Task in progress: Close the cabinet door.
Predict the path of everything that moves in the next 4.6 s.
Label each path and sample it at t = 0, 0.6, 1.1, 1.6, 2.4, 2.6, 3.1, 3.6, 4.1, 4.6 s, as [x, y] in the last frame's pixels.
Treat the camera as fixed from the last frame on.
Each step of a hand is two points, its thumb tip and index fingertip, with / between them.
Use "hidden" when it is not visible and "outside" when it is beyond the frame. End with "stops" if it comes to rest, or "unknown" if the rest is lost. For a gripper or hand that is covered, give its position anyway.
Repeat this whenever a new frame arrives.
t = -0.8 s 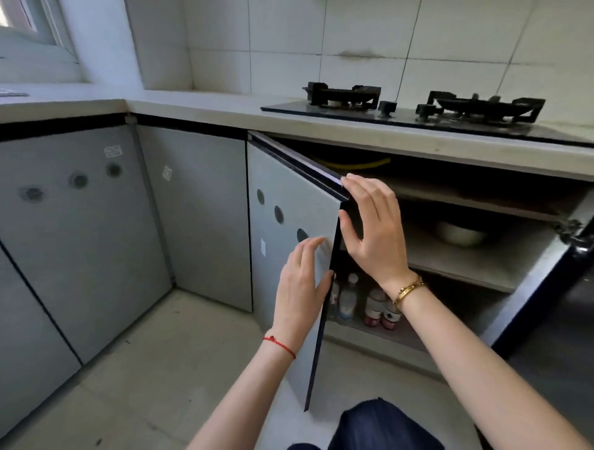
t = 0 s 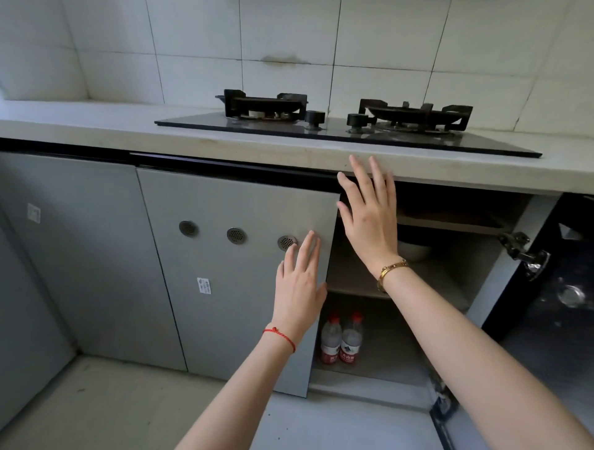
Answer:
gray cabinet door with vents: [548, 339] [548, 339] [548, 339] outside outside outside [470, 414] [437, 333] [429, 310] [431, 304]
left hand: [323, 283]/[316, 239] [315, 284]/[315, 243] [414, 341]/[429, 292] outside outside outside [424, 370]/[425, 311] [344, 313]/[339, 268] [333, 279]/[324, 246] [318, 271]/[308, 238]
right hand: [344, 199]/[345, 172] [360, 210]/[375, 178] [510, 335]/[556, 290] outside outside outside [463, 388]/[475, 326] [364, 279]/[371, 237] [349, 251]/[357, 216] [343, 247]/[355, 210]

